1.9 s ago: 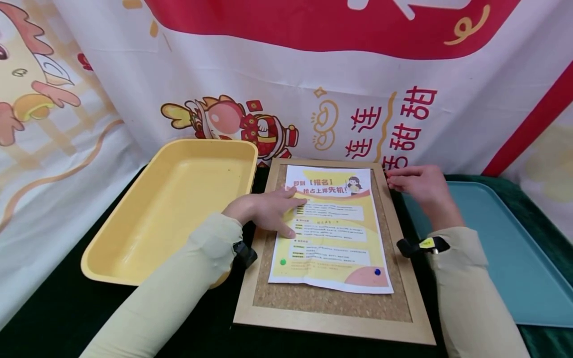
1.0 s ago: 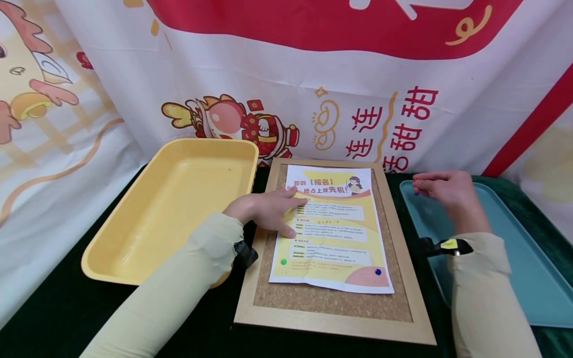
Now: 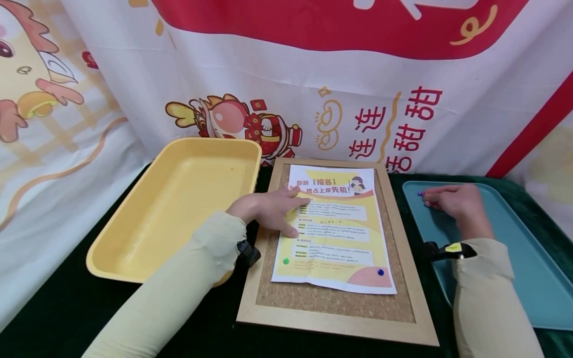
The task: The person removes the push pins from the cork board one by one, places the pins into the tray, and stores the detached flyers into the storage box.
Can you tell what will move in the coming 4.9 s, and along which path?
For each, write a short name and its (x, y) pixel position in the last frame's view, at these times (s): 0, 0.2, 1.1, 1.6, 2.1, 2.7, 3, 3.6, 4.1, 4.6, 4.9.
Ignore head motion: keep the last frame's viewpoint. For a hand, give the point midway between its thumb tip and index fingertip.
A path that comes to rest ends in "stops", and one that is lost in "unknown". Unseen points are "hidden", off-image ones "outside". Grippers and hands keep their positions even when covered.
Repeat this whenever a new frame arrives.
right hand: (421, 192) (422, 192) (422, 194) (422, 195) (421, 196) (420, 193) (417, 189) (398, 183) (373, 185) (349, 190) (340, 195)

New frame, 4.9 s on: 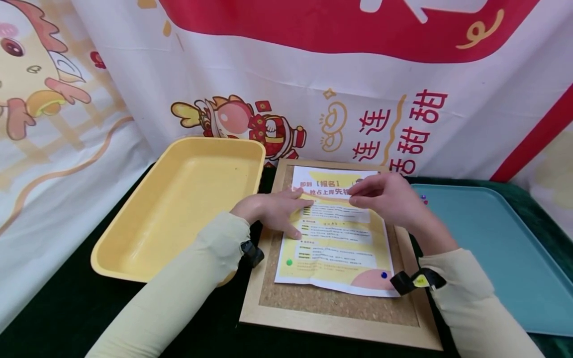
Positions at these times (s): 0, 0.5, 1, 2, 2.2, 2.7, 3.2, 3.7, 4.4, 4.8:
green push pin: (289, 263) (289, 263) (289, 263) (289, 263) (289, 263) (288, 262) hidden hidden (304, 238) (310, 232)
right hand: (343, 197) (324, 209) (309, 222) (289, 255) (288, 260) (286, 264) (290, 262) (290, 256) (299, 239) (305, 232)

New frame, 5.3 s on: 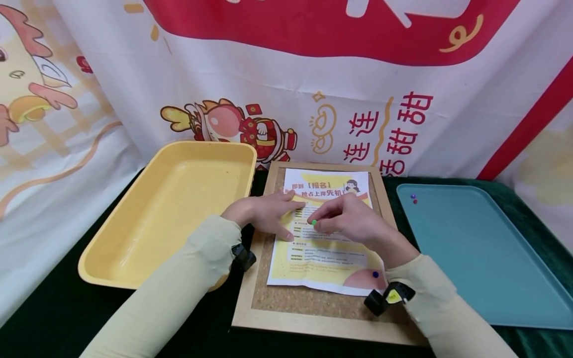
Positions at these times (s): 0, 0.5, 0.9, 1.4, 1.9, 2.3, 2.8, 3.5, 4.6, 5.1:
green push pin: (313, 222) (319, 220) (323, 218) (328, 213) (336, 210) (342, 207) (346, 206) (359, 199) (390, 191) (408, 189)
right hand: (307, 224) (312, 222) (315, 220) (321, 215) (329, 211) (334, 207) (338, 206) (350, 201) (384, 184) (403, 181)

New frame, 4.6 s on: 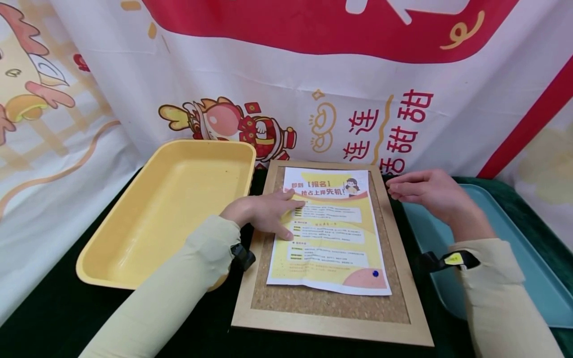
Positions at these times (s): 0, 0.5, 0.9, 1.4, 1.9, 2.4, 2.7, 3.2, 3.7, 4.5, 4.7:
green push pin: (389, 190) (409, 188) (417, 190) (421, 197) (423, 205) stops
right hand: (384, 182) (403, 180) (412, 182) (420, 188) (420, 196) (419, 199) (419, 200) (420, 203) (421, 200) (392, 207) (386, 214)

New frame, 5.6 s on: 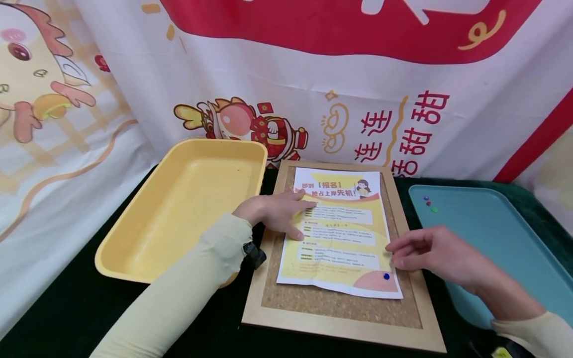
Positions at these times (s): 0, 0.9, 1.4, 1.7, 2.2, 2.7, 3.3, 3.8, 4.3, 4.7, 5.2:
blue push pin: (387, 276) (387, 276) (387, 276) (387, 276) (386, 276) hidden hidden hidden (387, 265) (389, 261) (394, 251)
right hand: (385, 254) (382, 273) (382, 273) (382, 274) (381, 273) (379, 274) (382, 275) (383, 267) (379, 264) (378, 263) (385, 250)

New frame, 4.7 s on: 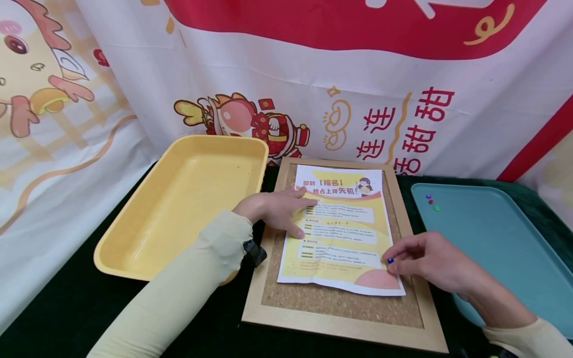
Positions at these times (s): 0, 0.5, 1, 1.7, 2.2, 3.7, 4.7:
blue push pin: (390, 261) (396, 250) (407, 239) (415, 221) (423, 209) (445, 200) hidden
right hand: (380, 262) (387, 249) (397, 237) (407, 217) (416, 203) (444, 193) (444, 209)

